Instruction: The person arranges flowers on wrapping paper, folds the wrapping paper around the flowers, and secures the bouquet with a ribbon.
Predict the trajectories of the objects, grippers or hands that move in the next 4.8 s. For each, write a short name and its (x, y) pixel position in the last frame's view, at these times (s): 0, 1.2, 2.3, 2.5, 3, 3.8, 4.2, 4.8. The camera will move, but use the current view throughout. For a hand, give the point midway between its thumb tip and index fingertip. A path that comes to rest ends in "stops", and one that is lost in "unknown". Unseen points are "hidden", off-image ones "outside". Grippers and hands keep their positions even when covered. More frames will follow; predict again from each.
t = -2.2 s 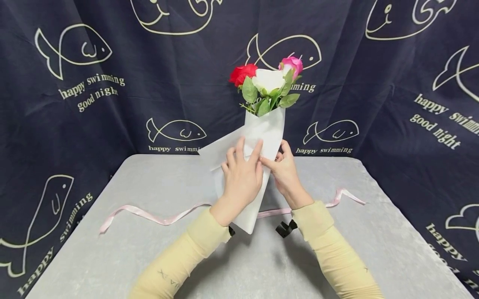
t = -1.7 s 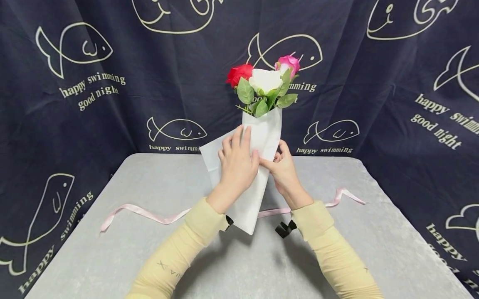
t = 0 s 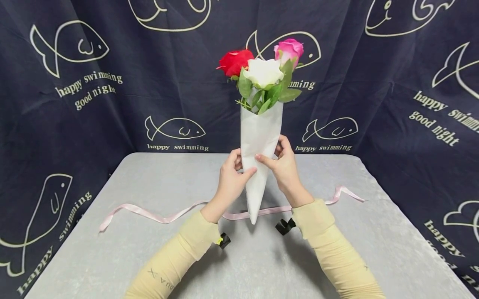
rose bouquet in white wrapping paper: (260, 126) (258, 126) (268, 120) (269, 121) (270, 123) (268, 128) (267, 126) (262, 147)
left hand: (257, 160) (252, 161) (258, 202) (258, 204) (259, 202) (256, 199) (256, 200) (258, 212)
right hand: (267, 146) (271, 148) (279, 142) (281, 141) (280, 143) (279, 141) (281, 141) (273, 155)

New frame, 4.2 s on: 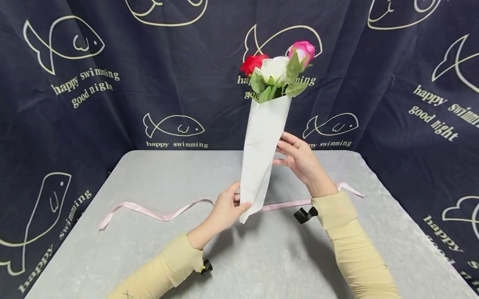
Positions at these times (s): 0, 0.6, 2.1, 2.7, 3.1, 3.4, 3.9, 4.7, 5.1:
rose bouquet in white wrapping paper: (266, 123) (261, 143) (252, 180) (248, 186) (247, 187) stops
left hand: (255, 197) (257, 209) (246, 187) (244, 192) (242, 194) (242, 196) (242, 196) (234, 204) (221, 209)
right hand: (280, 138) (272, 152) (263, 184) (258, 189) (258, 188) (259, 191) (261, 190) (272, 202) (281, 209)

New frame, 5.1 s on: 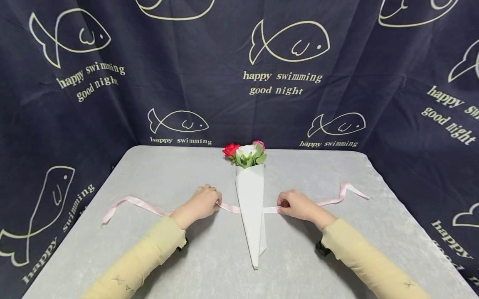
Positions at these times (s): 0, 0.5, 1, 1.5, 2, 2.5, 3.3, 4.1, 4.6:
pink satin ribbon: (237, 209) (238, 208) (240, 208) (240, 209) (241, 209) (242, 210) (243, 207) (244, 204) (246, 197)
left hand: (223, 207) (200, 204) (197, 207) (205, 200) (198, 197) (215, 185) (241, 175) (251, 173) (254, 175)
right hand: (284, 209) (303, 210) (319, 207) (309, 193) (311, 185) (302, 173) (285, 168) (268, 173) (263, 174)

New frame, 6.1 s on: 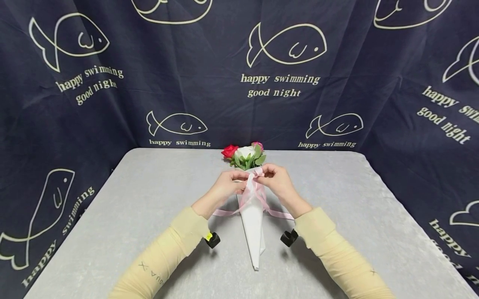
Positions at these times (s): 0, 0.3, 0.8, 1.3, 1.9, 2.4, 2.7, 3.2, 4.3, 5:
pink satin ribbon: (251, 190) (251, 190) (250, 196) (250, 201) (251, 202) (250, 203) (249, 205) stops
left hand: (255, 180) (253, 182) (239, 180) (224, 184) (208, 193) (196, 204) (192, 206) (182, 208) (183, 201) (225, 208)
right hand: (261, 177) (260, 177) (269, 179) (280, 187) (294, 197) (304, 201) (309, 202) (318, 204) (321, 195) (276, 213)

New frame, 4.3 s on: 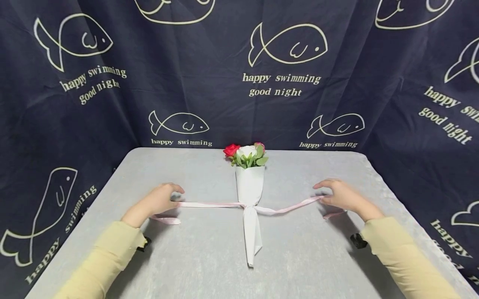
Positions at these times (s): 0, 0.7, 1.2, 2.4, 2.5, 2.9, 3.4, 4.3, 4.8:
left hand: (185, 200) (226, 207) (226, 207) (245, 189) stops
right hand: (322, 195) (277, 212) (283, 214) (276, 162) (274, 160) (266, 150) (255, 136) (239, 162) (251, 173)

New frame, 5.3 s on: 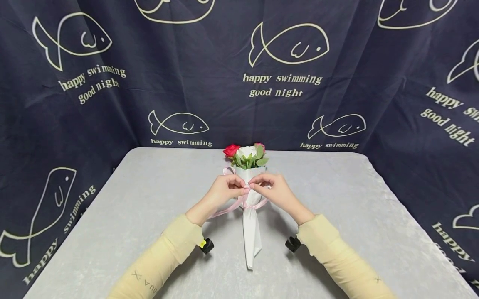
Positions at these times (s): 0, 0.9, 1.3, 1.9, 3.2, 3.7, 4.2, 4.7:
left hand: (251, 190) (236, 175) (229, 168) (228, 171) (222, 169) (206, 156) (220, 182) (260, 216)

